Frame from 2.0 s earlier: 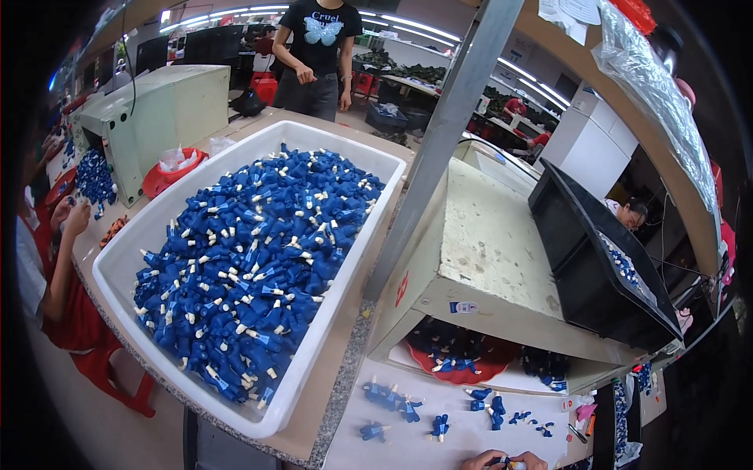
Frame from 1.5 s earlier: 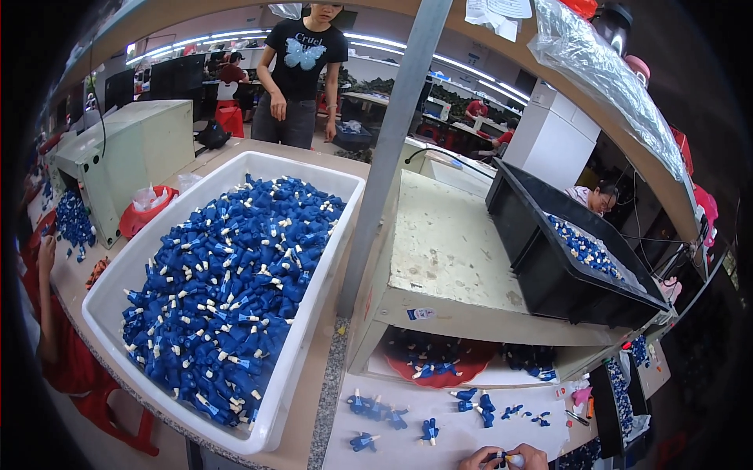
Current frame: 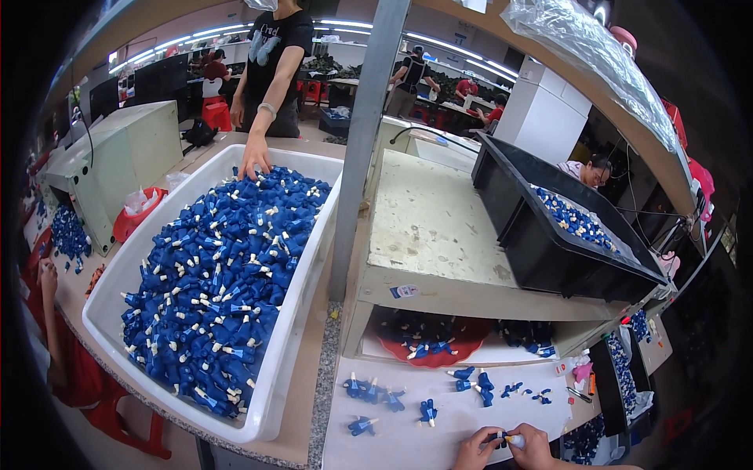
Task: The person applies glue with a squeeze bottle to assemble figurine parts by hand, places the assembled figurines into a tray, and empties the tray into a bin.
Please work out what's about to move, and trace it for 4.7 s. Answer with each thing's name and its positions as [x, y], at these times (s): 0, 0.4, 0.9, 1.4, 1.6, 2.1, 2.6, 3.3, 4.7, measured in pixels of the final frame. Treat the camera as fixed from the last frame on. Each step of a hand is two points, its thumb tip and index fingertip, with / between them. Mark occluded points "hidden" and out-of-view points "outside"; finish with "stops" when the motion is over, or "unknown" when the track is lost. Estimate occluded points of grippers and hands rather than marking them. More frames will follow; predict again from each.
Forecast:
glue squeeze bottle: [515, 441] [515, 443] [519, 446] [530, 448] [527, 449] [519, 463] [523, 465] [528, 456] [531, 449]
blue figurine with arms: [498, 439] [498, 439] [500, 443] [509, 434] [508, 437] [506, 441] [507, 446] [508, 445] [494, 456]
right hand: [514, 443]/[511, 435] [513, 445]/[511, 436] [512, 448]/[515, 441] [509, 447]/[526, 425] [504, 448]/[511, 433] [502, 449]/[519, 439] [500, 457]/[520, 442] [504, 458]/[516, 442] [505, 451]/[512, 443]

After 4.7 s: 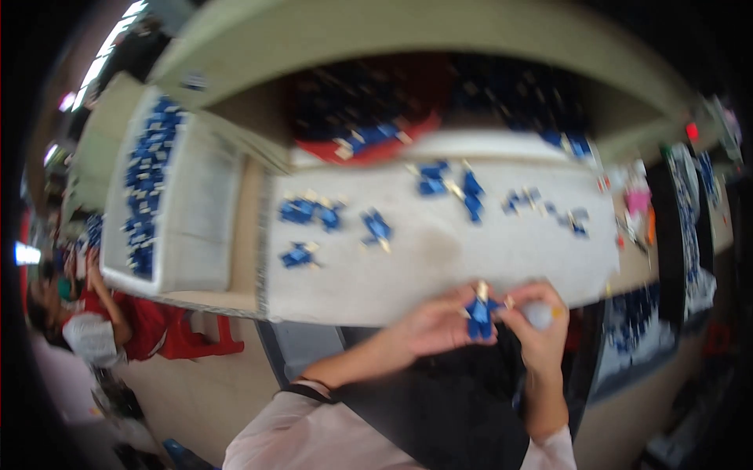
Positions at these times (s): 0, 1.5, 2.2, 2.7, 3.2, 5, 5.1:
glue squeeze bottle: [539, 314] [525, 309] [531, 309] [526, 268] [457, 239] [535, 201] [522, 228]
red scalloped tray: [365, 108] [365, 108] [365, 108] [365, 108] [365, 108] [380, 141] [360, 188]
blue figurine with arms: [481, 313] [490, 286] [370, 160] hidden hidden hidden hidden
bunch of blue figurines: [311, 211] [311, 211] [311, 211] [311, 211] [337, 212] hidden hidden
left hand: [464, 294]/[488, 292] [486, 295]/[488, 266] [374, 152]/[377, 142] [356, 121]/[341, 89] [362, 244]/[361, 207] [309, 196]/[280, 161] [285, 246]/[259, 202]
right hand: [500, 308]/[510, 296] [497, 293]/[506, 285] [504, 302]/[513, 284] [501, 260]/[502, 248] [447, 238]/[433, 220] [494, 190]/[500, 157] [486, 223]/[489, 186]

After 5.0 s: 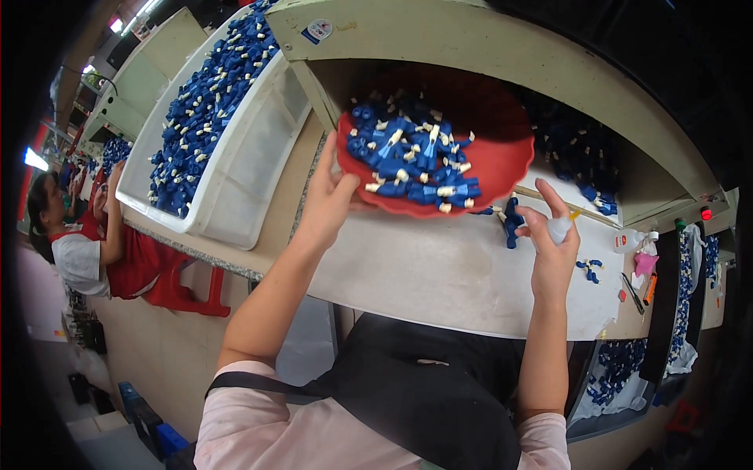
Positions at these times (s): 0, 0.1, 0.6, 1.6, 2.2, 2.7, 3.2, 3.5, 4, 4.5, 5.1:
glue squeeze bottle: [560, 228] [545, 250] [496, 295] [496, 295] [502, 298] [532, 286] [527, 291] [524, 297] [515, 297] [523, 309] [524, 307]
red scalloped tray: [435, 143] [413, 180] [385, 241] [375, 239] [373, 236] [169, 164] [206, 37] [254, 1] stops
left hand: [354, 178]/[329, 137] [321, 220]/[301, 171] [323, 270]/[311, 218] [310, 254]/[298, 227] [292, 271]/[276, 221] [105, 227]/[105, 194] [167, 64]/[163, 65] [221, 18]/[203, 32] outside/[163, 19] [399, 271]/[429, 240] [486, 203]/[481, 191]
right hand: [528, 211]/[537, 183] [516, 239]/[523, 207] [466, 292]/[470, 262] [465, 291]/[468, 264] [472, 296]/[476, 273] [502, 278]/[511, 256] [499, 285]/[505, 268] [495, 287]/[500, 272] [488, 289]/[492, 275] [497, 300]/[501, 286] [498, 297]/[502, 284]

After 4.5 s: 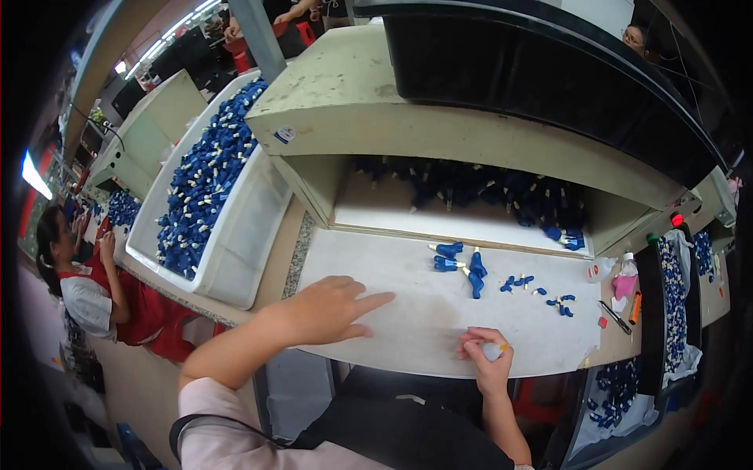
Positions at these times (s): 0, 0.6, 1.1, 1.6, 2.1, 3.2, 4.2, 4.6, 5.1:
glue squeeze bottle: [493, 350] [495, 348] [478, 326] [205, 217] [208, 224] [476, 329] [511, 311] [519, 337] [543, 339]
blue figurine body: [448, 249] [453, 245] [270, 236] [183, 231] [184, 228] [411, 308] [452, 284] [461, 290] [459, 324]
left hand: [366, 326]/[390, 298] [451, 256]/[445, 245] [288, 245]/[262, 214] [197, 234]/[179, 200] [195, 232]/[178, 203] [401, 300]/[415, 287] [443, 281]/[452, 259] [448, 291]/[461, 264] [445, 326]/[464, 297]
right hand: [467, 344]/[470, 331] [468, 341]/[472, 329] [450, 324]/[452, 309] [195, 228]/[183, 219] [196, 234]/[188, 221] [448, 332]/[458, 308] [493, 323]/[509, 295] [510, 346]/[525, 315] [545, 345]/[562, 331]

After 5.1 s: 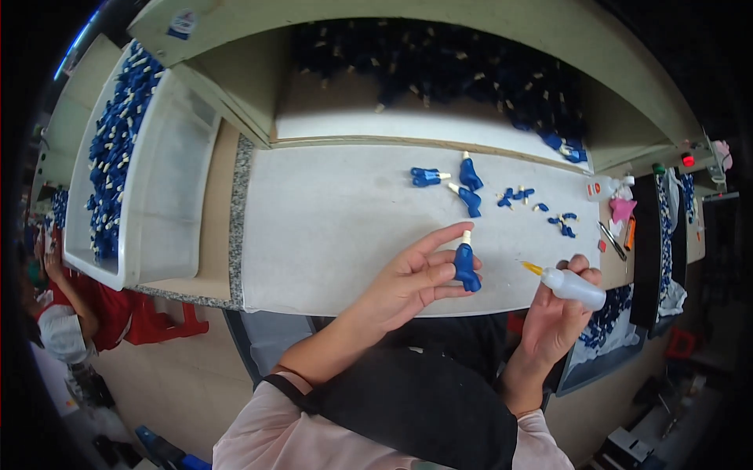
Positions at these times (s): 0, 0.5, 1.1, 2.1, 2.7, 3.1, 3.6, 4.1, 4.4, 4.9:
glue squeeze bottle: [569, 286] [530, 322] hidden [519, 321] [519, 320] [517, 320] [517, 321] [522, 315] [554, 260] [525, 214]
blue figurine body: [466, 263] [473, 281] [470, 279] [468, 268] [470, 272] [471, 275] [468, 272] [468, 273] [454, 266] [458, 263]
left hand: [453, 270]/[466, 227] [465, 286]/[474, 241] [462, 285]/[470, 238] [464, 281]/[468, 230] unknown
right hand: [578, 296]/[585, 274] [500, 338]/[548, 318] unknown

